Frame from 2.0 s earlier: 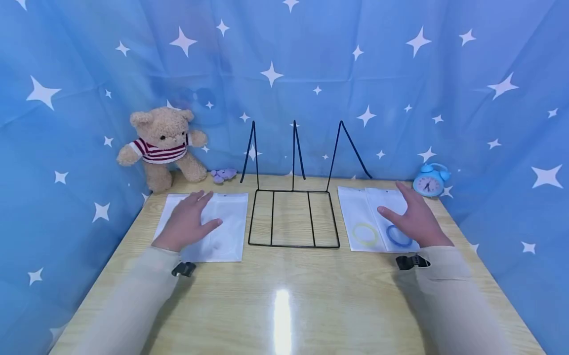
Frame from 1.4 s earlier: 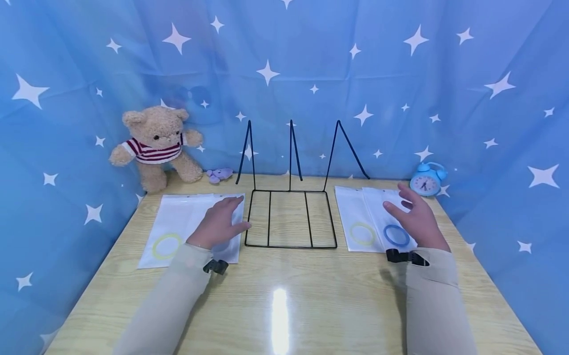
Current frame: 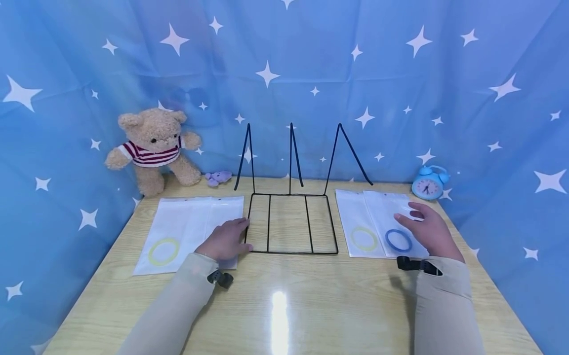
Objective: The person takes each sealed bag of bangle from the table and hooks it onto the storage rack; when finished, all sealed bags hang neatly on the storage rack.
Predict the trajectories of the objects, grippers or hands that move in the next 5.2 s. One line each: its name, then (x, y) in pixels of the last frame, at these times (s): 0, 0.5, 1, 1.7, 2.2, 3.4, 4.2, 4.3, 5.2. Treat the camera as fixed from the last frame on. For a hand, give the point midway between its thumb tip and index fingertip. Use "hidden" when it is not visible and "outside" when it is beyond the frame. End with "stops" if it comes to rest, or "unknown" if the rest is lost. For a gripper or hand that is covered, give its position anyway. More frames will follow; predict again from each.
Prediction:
white sealed bag with blue bangle: (392, 223) (392, 223) (392, 223) (396, 222) (398, 222) (395, 217) (392, 205) stops
right hand: (411, 208) (422, 215) (435, 225) (433, 240) (435, 241) (434, 228) (430, 218) stops

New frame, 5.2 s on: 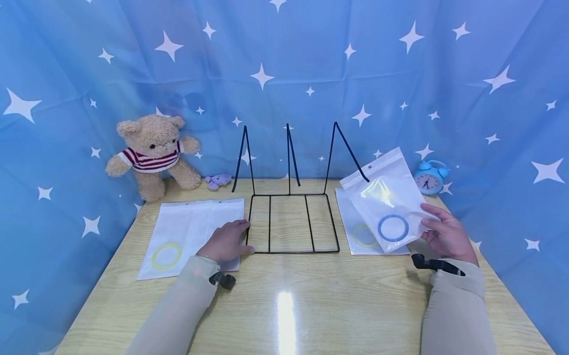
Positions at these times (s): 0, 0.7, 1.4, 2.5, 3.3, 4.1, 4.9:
white sealed bag with blue bangle: (388, 199) (389, 203) (389, 205) (391, 206) (386, 202) (380, 201) (365, 206)
right hand: (429, 212) (430, 213) (433, 214) (437, 213) (434, 210) (429, 209) (396, 219)

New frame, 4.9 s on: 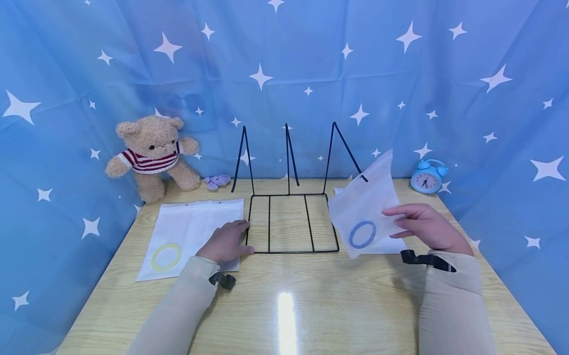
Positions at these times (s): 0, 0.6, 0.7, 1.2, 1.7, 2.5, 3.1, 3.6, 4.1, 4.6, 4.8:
white sealed bag with blue bangle: (365, 205) (359, 204) (358, 203) (357, 200) (355, 196) (350, 177) (344, 173) (343, 169) (340, 166) (337, 162) (332, 158)
right hand: (395, 218) (390, 220) (390, 219) (387, 215) (385, 210) (383, 202) (379, 199) (377, 199) (374, 196) (377, 195) (380, 194)

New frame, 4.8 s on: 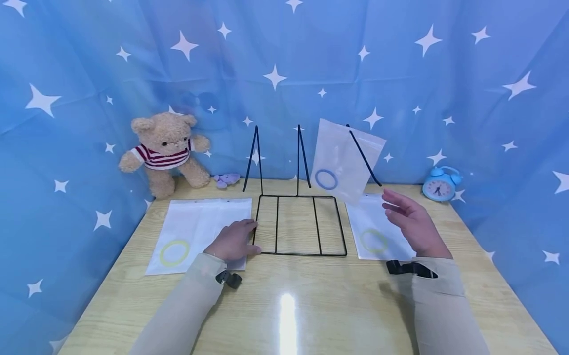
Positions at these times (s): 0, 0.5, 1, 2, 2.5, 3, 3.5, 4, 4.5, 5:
white sealed bag with pale yellow bangle: (375, 226) (375, 226) (375, 226) (377, 224) (384, 207) (404, 184) (431, 171) (418, 173) (399, 180) (379, 189)
right hand: (393, 199) (404, 224) (404, 239) (405, 236) (414, 220) (430, 205) (448, 200) (434, 201) (425, 201) (413, 208)

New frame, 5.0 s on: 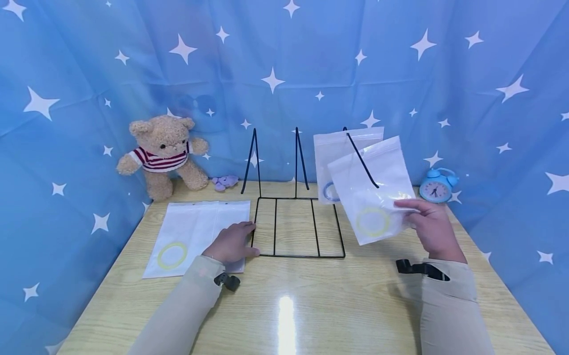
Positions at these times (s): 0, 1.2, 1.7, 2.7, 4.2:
white sealed bag with pale yellow bangle: (373, 190) (343, 211) (337, 215) (333, 210) (323, 199)
right hand: (410, 209) (386, 225) (382, 226) (375, 223) (356, 224)

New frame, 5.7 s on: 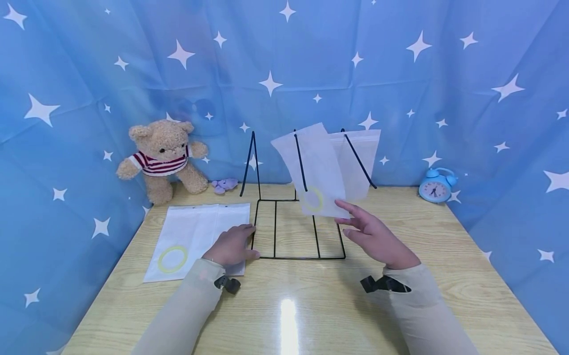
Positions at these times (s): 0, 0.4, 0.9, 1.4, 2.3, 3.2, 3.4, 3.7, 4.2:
white sealed bag with pale yellow bangle: (314, 172) (291, 167) stops
white sealed bag with yellow bangle: (180, 243) (180, 243) (180, 243) (180, 243) (185, 240) (190, 235) (190, 227) (198, 214) (210, 215)
right hand: (347, 215) (350, 215) (344, 239) stops

